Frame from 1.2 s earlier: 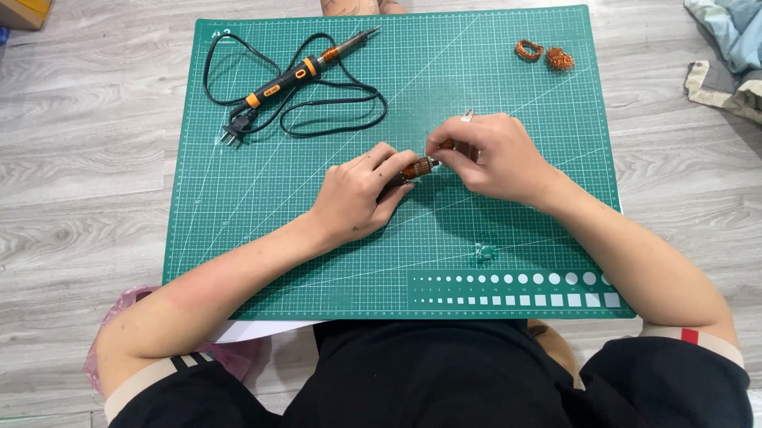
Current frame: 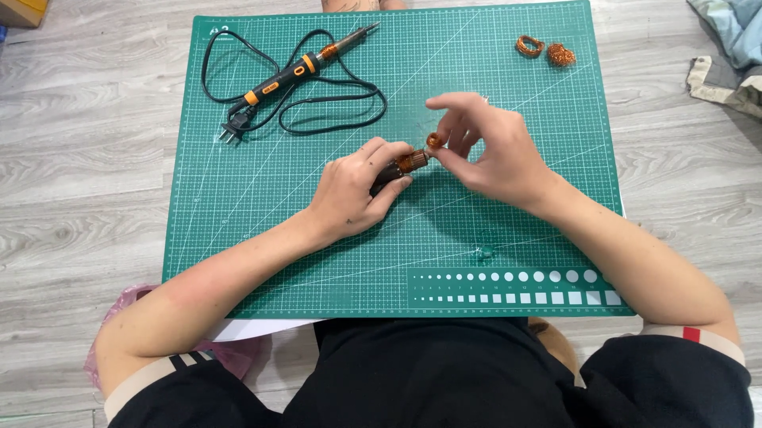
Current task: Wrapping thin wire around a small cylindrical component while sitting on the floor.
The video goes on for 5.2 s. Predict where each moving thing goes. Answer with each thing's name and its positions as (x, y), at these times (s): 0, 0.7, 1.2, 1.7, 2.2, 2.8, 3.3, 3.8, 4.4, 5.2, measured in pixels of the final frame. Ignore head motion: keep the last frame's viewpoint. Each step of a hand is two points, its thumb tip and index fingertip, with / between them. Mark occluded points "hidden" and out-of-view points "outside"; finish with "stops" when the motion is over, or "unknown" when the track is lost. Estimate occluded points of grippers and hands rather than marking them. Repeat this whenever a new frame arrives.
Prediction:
dark cylindrical tool with copper winding: (396, 170) (395, 168) (390, 162) (391, 163) (391, 160) (392, 159) (395, 164) (389, 157) (389, 153) (398, 162)
small copper wire coil: (435, 140) (434, 144) (427, 134) (425, 134) (420, 130) (432, 108) (440, 112) (456, 107) (456, 115) hidden
left hand: (406, 174)/(413, 148) (401, 179)/(409, 148) (403, 171)/(406, 143) (403, 172)/(408, 145) (401, 168)/(406, 142) (404, 167)/(406, 141) (400, 176)/(406, 145) (396, 166)/(399, 137) (394, 164)/(395, 133) (402, 169)/(409, 145)
right hand: (436, 145)/(427, 104) (447, 127)/(456, 52) (435, 124)/(468, 73) (423, 146)/(418, 140) (438, 143)/(435, 151) (459, 107)/(457, 112) (464, 103)/(463, 104) (492, 97)/(495, 101) (500, 109)/(499, 114) (447, 145)/(437, 153)

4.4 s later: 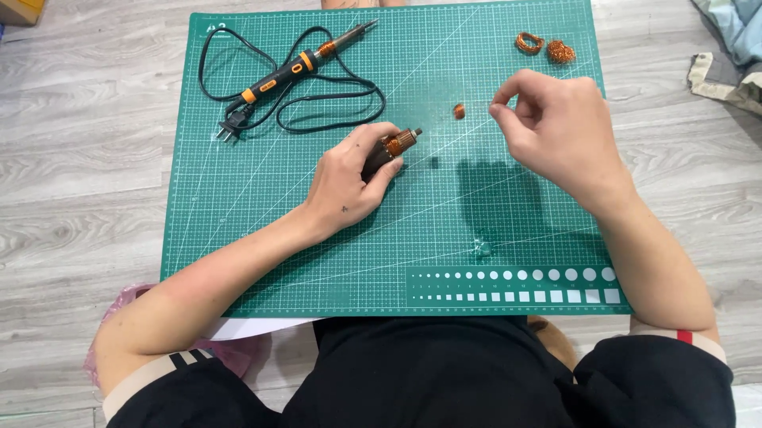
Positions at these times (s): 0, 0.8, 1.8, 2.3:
left hand: (395, 162)/(396, 130) (403, 167)/(410, 142) (392, 146)/(390, 121) (399, 166)/(404, 140)
right hand: (502, 107)/(502, 111) (449, 143)/(439, 150) (421, 188)/(422, 195) (412, 208)/(417, 220)

